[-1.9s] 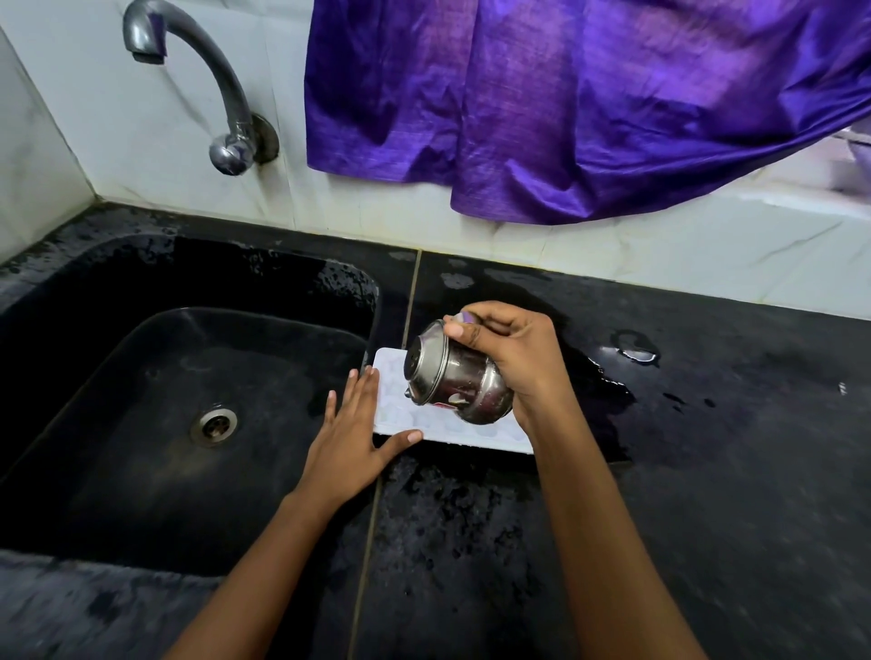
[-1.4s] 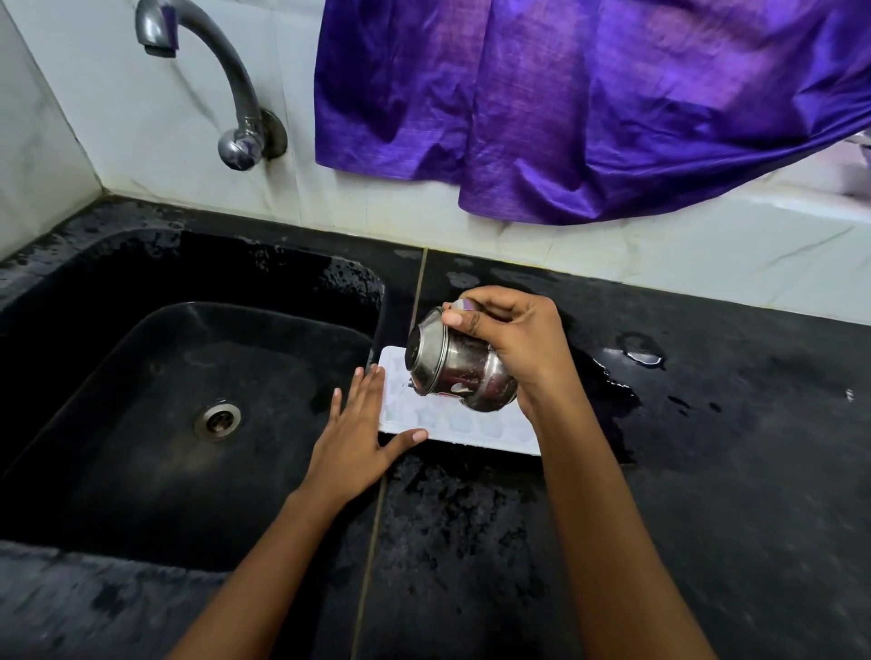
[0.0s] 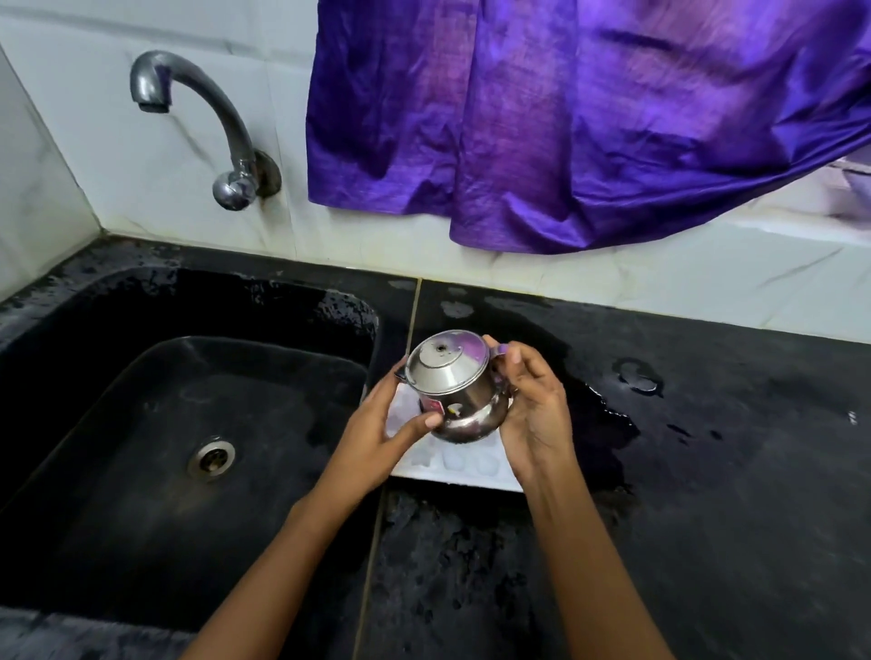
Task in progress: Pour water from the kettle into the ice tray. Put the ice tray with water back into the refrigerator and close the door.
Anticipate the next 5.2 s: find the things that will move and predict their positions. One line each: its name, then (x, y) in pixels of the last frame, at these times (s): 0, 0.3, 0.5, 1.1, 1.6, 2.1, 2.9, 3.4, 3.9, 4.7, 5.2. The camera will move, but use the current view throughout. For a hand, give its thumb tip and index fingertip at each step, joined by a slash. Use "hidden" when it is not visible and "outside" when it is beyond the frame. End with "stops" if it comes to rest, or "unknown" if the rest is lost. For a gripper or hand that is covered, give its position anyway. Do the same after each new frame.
small steel kettle: (456, 385) (459, 347) (461, 330) (468, 322) (466, 323) (467, 324) (467, 324) (467, 324) (467, 324) (467, 324) hidden
white ice tray: (457, 450) (457, 450) (457, 450) (457, 450) (457, 450) (457, 450) (462, 434) (456, 436) (391, 465) (163, 609) outside
left hand: (443, 411)/(422, 354) (446, 368)/(434, 325) (448, 350)/(439, 306) (457, 338)/(447, 301) (454, 343)/(426, 305) (444, 401)/(391, 335) (427, 486)/(383, 382) (420, 493)/(373, 387) (329, 564)/(272, 422) outside outside
right hand: (503, 348)/(496, 350) (507, 325)/(498, 317) (506, 315)/(499, 304) (506, 312)/(501, 303) (511, 317)/(518, 303) (518, 379)/(545, 354) (494, 495)/(560, 404) (488, 494)/(556, 404) (423, 540)/(495, 421) outside/(244, 499) outside/(23, 646)

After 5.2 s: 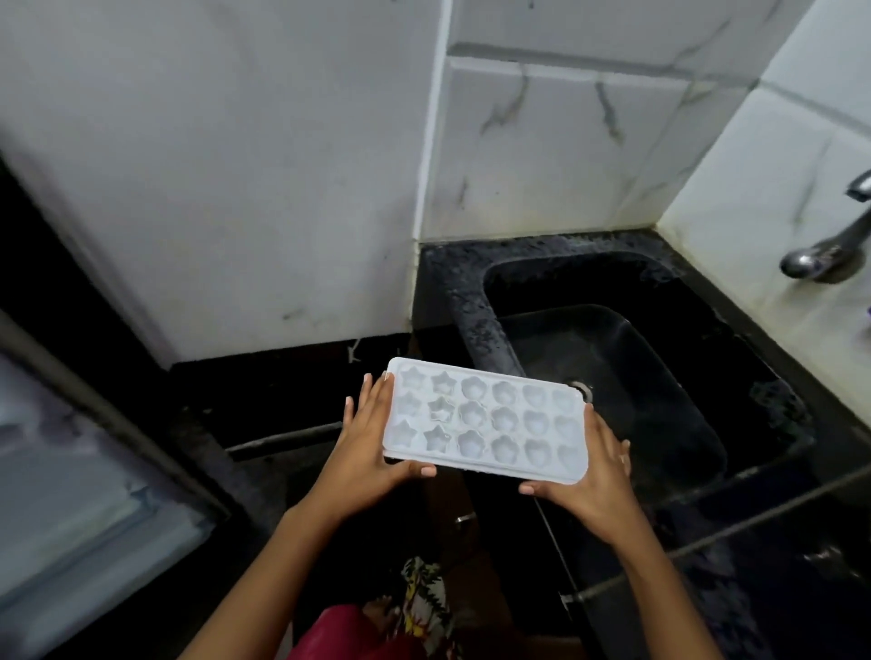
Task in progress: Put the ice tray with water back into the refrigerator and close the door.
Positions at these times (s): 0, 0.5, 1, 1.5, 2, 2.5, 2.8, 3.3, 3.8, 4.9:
white ice tray: (487, 420) (329, 470) outside outside outside hidden hidden hidden hidden hidden
left hand: (445, 470)/(394, 365) (292, 563)/(189, 466) outside outside unknown
right hand: (512, 489)/(568, 388) (383, 523)/(412, 392) (108, 624)/(126, 444) outside outside unknown

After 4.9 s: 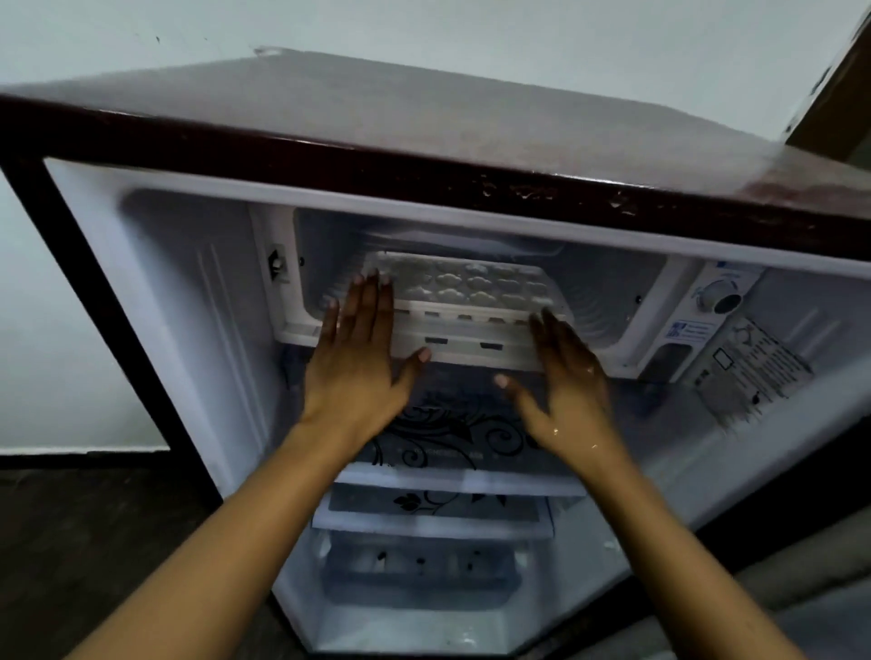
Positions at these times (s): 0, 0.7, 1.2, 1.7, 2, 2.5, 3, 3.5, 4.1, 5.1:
left hand: (425, 343)/(377, 270) outside/(425, 534) unknown
right hand: (497, 375)/(533, 315) outside/(624, 547) unknown

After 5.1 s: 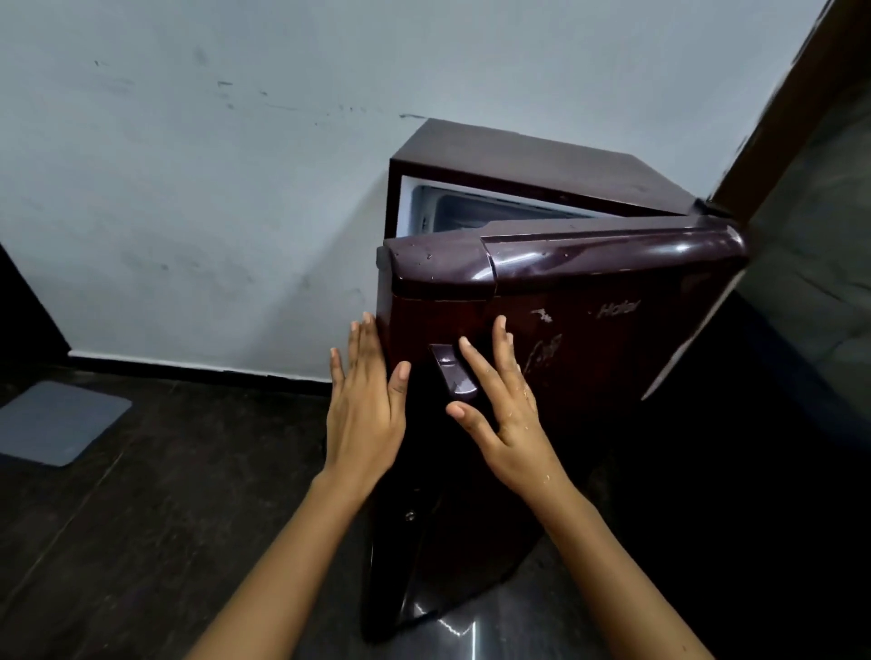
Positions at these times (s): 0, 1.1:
maroon refrigerator door: (538, 401) (536, 343)
left hand: (406, 361)/(369, 314) (384, 248)/(375, 221)
right hand: (445, 403)/(466, 337) (394, 267)/(417, 239)

